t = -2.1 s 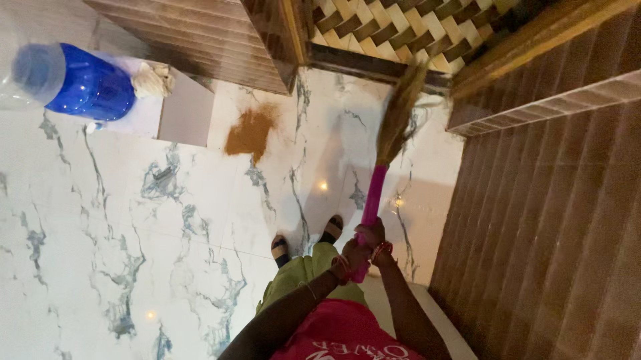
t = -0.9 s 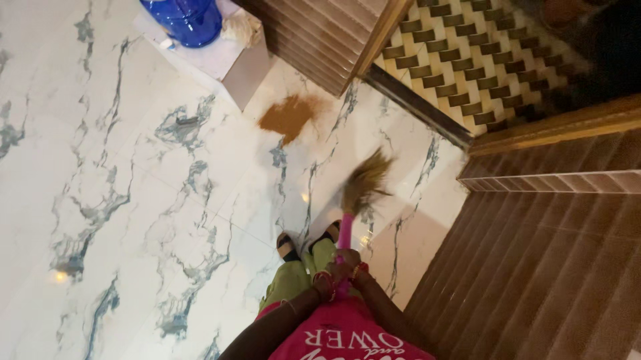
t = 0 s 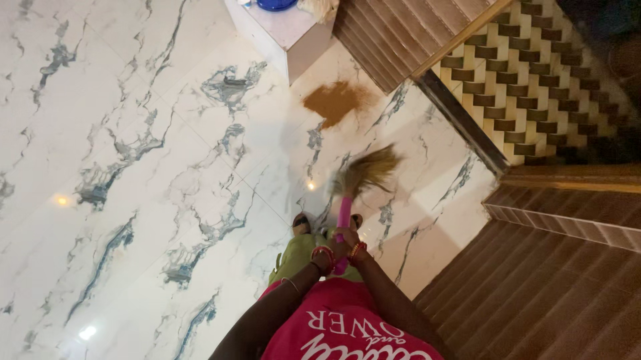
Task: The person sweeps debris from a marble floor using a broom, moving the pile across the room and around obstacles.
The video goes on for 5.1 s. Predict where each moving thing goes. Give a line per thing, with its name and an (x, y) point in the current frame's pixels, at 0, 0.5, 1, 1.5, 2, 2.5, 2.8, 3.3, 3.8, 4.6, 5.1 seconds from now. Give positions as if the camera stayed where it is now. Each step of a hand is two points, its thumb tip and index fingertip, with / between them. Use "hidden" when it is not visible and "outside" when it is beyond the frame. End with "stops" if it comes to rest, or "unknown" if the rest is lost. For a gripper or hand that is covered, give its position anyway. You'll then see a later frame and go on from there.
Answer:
grass broom with pink handle: (346, 202) (357, 162) (376, 149) (408, 136) (410, 147) (373, 191) (385, 181) (374, 169) (401, 132) (412, 107) (430, 147)
pile of brown dust: (335, 102) (335, 102) (330, 102) (336, 101) (336, 101) (336, 101) (338, 111) (356, 107) (376, 70) (376, 80) (375, 81)
left hand: (348, 264)/(344, 259) (368, 231)/(362, 229) (410, 221)/(407, 216) (441, 207)/(439, 198) (465, 230)/(470, 217) (423, 214)/(423, 207) (418, 202)/(422, 197) (415, 192)/(412, 194) (439, 153)/(431, 152) (438, 134)/(440, 127) (486, 173)/(469, 173)
right hand: (338, 229)/(337, 232) (349, 214)/(350, 208) (387, 191)/(386, 193) (411, 176)/(411, 179) (436, 202)/(430, 189) (424, 231)/(412, 214) (415, 212)/(409, 210) (424, 212)/(415, 201) (441, 165)/(432, 160) (443, 135)/(434, 131) (491, 195)/(474, 177)

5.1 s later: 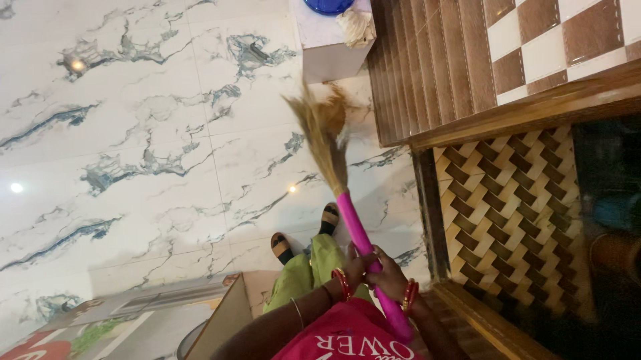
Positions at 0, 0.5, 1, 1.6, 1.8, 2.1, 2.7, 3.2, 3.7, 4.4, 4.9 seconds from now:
grass broom with pink handle: (345, 200) (332, 184) (354, 193) (344, 164) (361, 166) (373, 196) (337, 220) (370, 177) (361, 216) (371, 210) (324, 229)
pile of brown dust: (334, 111) (331, 112) (335, 122) (349, 109) (342, 119) (340, 120) (340, 120) (354, 99) (359, 107) (354, 115) (347, 122)
left hand: (375, 254)/(366, 247) (348, 213)/(346, 219) (362, 242)/(357, 236) (352, 197)/(350, 198) (365, 207)/(370, 203) (389, 248)/(382, 242) (355, 275)/(360, 263) (381, 223)/(383, 215) (374, 281)/(371, 267) (369, 282)/(384, 267) (344, 294)/(355, 274)
right hand: (362, 276)/(363, 251) (335, 225)/(335, 220) (352, 261)/(356, 243) (343, 205)/(344, 198) (357, 211)/(358, 200) (376, 265)/(380, 245) (339, 274)/(348, 254) (358, 229)/(365, 218) (365, 288)/(376, 262) (366, 272)/(370, 260) (336, 287)/(336, 268)

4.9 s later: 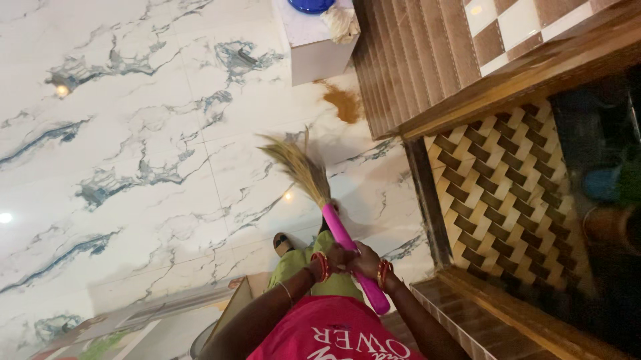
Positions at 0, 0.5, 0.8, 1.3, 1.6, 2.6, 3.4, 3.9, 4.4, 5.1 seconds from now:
grass broom with pink handle: (330, 211) (335, 194) (307, 210) (271, 179) (168, 175) (171, 65) outside (151, 15) outside outside
pile of brown dust: (344, 104) (325, 114) (345, 103) (345, 103) (345, 103) (345, 103) (345, 103) (345, 103) (345, 103) hidden
left hand: (354, 274)/(364, 253) (353, 253)/(353, 239) (339, 261)/(341, 255) (279, 208)/(286, 214) (214, 189)/(224, 193) (223, 111)/(218, 120) (177, 49)/(181, 58) (185, 38)/(190, 52) outside/(185, 8) outside
right hand: (347, 265)/(345, 247) (340, 251)/(340, 241) (326, 252)/(324, 241) (273, 215)/(274, 219) (203, 202)/(204, 194) (213, 133)/(220, 121) (169, 67)/(172, 49) (174, 43)/(174, 51) (170, 2)/outside outside

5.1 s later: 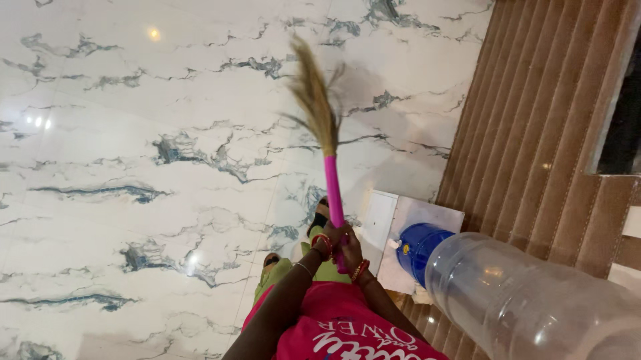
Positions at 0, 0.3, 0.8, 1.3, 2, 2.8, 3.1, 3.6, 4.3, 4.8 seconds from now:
grass broom with pink handle: (330, 159) (391, 173) (339, 135) (370, 119) (375, 65) (442, 28) (398, 8) outside outside outside
left hand: (349, 225)/(346, 226) (384, 225)/(382, 224) (363, 189)/(360, 194) (386, 156)/(383, 170) (389, 111)/(380, 124) (442, 70)/(429, 83) (429, 49)/(423, 65) (462, 27)/(449, 43) outside outside
right hand: (338, 235)/(336, 225) (367, 215)/(369, 211) (354, 205)/(353, 191) (379, 159)/(375, 158) (373, 112)/(378, 108) (421, 67)/(422, 69) (421, 57)/(417, 59) (451, 23)/(447, 30) outside outside

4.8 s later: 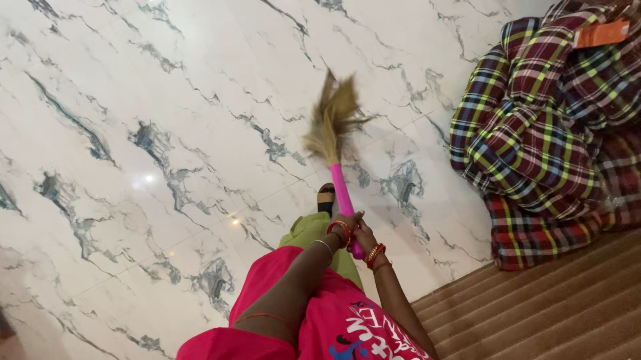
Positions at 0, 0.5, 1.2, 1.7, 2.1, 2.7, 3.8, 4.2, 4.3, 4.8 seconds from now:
grass broom with pink handle: (335, 168) (404, 135) (462, 77) (425, 69) (495, 40) outside outside outside outside outside
left hand: (363, 214)/(359, 227) (406, 189)/(396, 195) (469, 140)/(456, 148) (465, 116)/(456, 132) (504, 91)/(489, 105) (526, 47)/(502, 58) outside outside outside outside
right hand: (354, 227)/(352, 217) (392, 192)/(393, 188) (454, 150)/(455, 142) (459, 132)/(451, 125) (491, 98)/(488, 94) (514, 49)/(508, 53) outside outside outside outside

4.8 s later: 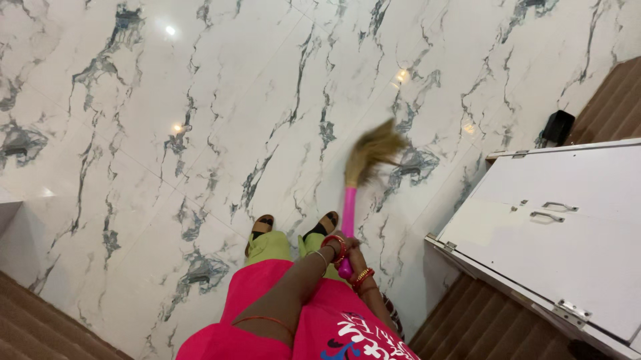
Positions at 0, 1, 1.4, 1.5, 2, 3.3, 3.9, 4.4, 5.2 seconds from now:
grass broom with pink handle: (351, 191) (377, 141) (432, 124) (441, 133) (376, 94) (417, 103) (397, 117) (429, 83) (472, 66)
left hand: (362, 240)/(353, 247) (393, 194)/(381, 202) (417, 180)/(399, 179) (421, 181)/(405, 183) (388, 149)/(377, 161) (405, 165)/(393, 165) (404, 166)/(395, 174) (430, 141)/(410, 140) (479, 123)/(458, 123)
right hand: (345, 244)/(347, 236) (379, 203)/(380, 195) (393, 186)/(404, 176) (401, 180)/(411, 177) (373, 166)/(380, 152) (386, 175)/(406, 162) (386, 172)/(393, 168) (403, 158)/(419, 145) (459, 141)/(470, 128)

